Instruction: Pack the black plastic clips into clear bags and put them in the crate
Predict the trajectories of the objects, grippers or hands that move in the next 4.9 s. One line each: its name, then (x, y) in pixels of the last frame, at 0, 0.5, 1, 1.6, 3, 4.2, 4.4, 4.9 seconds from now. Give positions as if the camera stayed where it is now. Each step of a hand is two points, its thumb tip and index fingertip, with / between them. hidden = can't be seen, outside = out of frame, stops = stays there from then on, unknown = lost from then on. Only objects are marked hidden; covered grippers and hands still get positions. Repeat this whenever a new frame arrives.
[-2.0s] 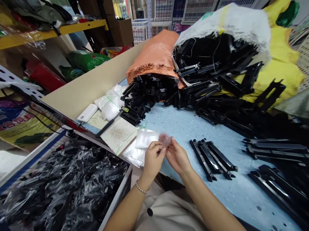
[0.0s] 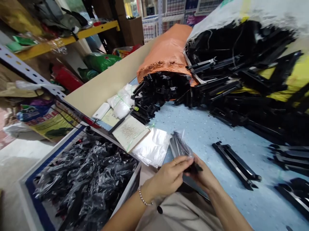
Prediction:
clear plastic bag: (181, 148) (103, 192) hidden hidden hidden hidden hidden hidden
bunch of black plastic clips: (185, 156) (102, 193) hidden hidden hidden hidden hidden hidden
bunch of black plastic clips: (237, 165) (237, 165) (230, 160) (206, 155) (171, 162) hidden hidden hidden
clear plastic bag: hidden hidden hidden (155, 145) (156, 154) hidden hidden hidden
left hand: (182, 175)/(195, 159) (115, 180)/(118, 178) (128, 162)/(125, 164) (151, 142)/(151, 143) (153, 149)/(157, 135) (116, 158)/(114, 160) (153, 153)/(151, 150) (154, 149)/(153, 145)
right hand: (185, 161)/(184, 157) (181, 168)/(177, 170) (231, 162)/(228, 155) (208, 157)/(202, 152) (172, 165)/(170, 167) (169, 145)/(167, 142) (167, 144)/(165, 140) (169, 147)/(166, 143)

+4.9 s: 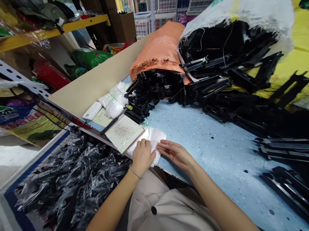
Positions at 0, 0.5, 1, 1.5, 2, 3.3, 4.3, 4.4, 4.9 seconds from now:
stack of clear plastic bags: (152, 144) (149, 144) (148, 144) (149, 144) (149, 145) (196, 156) (199, 152) stops
left hand: (150, 148)/(149, 145) (138, 140)/(138, 144) (139, 142)/(140, 146) (140, 142)/(141, 146) (142, 143)/(143, 147) (120, 145)/(124, 135) (149, 150)/(148, 146) (143, 146)/(144, 147) (140, 145)/(141, 145)
right hand: (166, 146)/(163, 143) (168, 145)/(165, 143) (159, 145)/(157, 142) (161, 145)/(157, 138) (153, 143)/(150, 139) (193, 134)/(187, 129) (152, 130)/(154, 129) (156, 129)/(157, 129) (151, 142)/(152, 142)

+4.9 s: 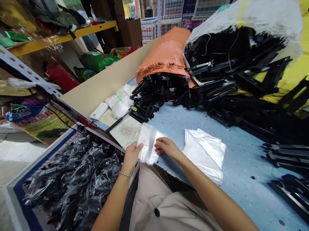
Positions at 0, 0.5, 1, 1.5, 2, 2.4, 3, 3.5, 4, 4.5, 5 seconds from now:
stack of clear plastic bags: (205, 155) (205, 155) (205, 155) (205, 155) (205, 155) (205, 155) (205, 155) (205, 155) (205, 155) (208, 150) (205, 147)
stack of clear plastic bags: (150, 144) (152, 146) (152, 145) (153, 145) (150, 144) (142, 139) (172, 159) (209, 151) (267, 163) (229, 204) (233, 190)
left hand: (145, 145)/(145, 146) (148, 147)/(148, 152) (147, 146)/(148, 144) (146, 149)/(148, 138) (142, 143)/(142, 145) (128, 130)/(126, 129) (166, 176)/(179, 173) (204, 172)/(211, 169) (190, 162)/(199, 159) (197, 146)/(200, 148) (186, 165)/(198, 162)
right hand: (155, 142)/(156, 143) (153, 144)/(152, 143) (155, 148)/(154, 143) (157, 149)/(156, 145) (158, 148)/(157, 144) (161, 146)/(161, 144) (184, 139)/(175, 145) (216, 140)/(214, 134) (275, 165)/(273, 164) (224, 186)/(217, 181) (241, 182)/(232, 172)

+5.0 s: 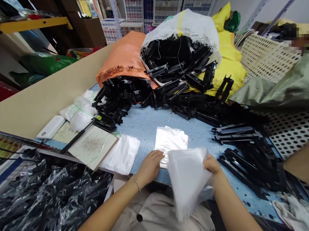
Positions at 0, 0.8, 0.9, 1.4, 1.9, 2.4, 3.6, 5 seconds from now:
stack of clear plastic bags: (187, 178) (172, 151) stops
left hand: (157, 164)/(166, 159) (131, 169)/(137, 165) (125, 165)/(128, 161) (121, 154)/(123, 156) (125, 156)/(128, 156) (120, 158)/(123, 150) (121, 153)/(119, 146) (129, 161)/(128, 155)
right hand: (197, 167)/(192, 160) (179, 137)/(182, 127) (168, 141)/(166, 135) (143, 152)/(139, 150) (140, 149)/(135, 146) (138, 150)/(135, 147) (125, 153)/(125, 151) (142, 143)/(139, 138)

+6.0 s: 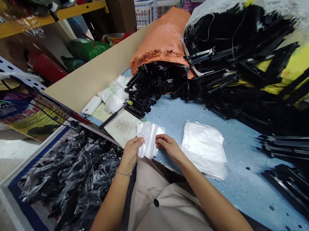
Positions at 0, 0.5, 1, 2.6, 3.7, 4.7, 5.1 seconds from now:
stack of clear plastic bags: (150, 140) (152, 141) (182, 139) (155, 140) (174, 147) (177, 151) (219, 147)
right hand: (158, 140)/(156, 138) (169, 136)/(167, 130) (185, 135)/(167, 137) (170, 137)/(163, 135) (187, 139)/(189, 132) (194, 158)/(192, 147) (223, 166)/(221, 159)

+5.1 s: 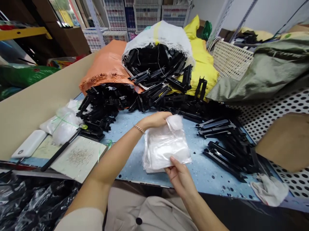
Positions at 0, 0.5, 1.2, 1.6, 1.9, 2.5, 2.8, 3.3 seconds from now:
stack of clear plastic bags: (166, 145) (160, 151) (154, 158) (159, 152) (159, 150) (160, 154) stops
left hand: (169, 125)/(173, 125) (160, 135)/(167, 137) (158, 142)/(166, 144) (164, 136)/(172, 136) (149, 138)/(149, 128) (155, 140)/(154, 139) (156, 144)/(157, 138) (153, 149)/(150, 144)
right hand: (170, 160)/(170, 154) (160, 178)/(159, 184) (174, 147)/(169, 140) (179, 137)/(177, 130) (179, 141)/(178, 135) (171, 140)/(167, 128) (164, 145)/(155, 132) (163, 143)/(160, 141)

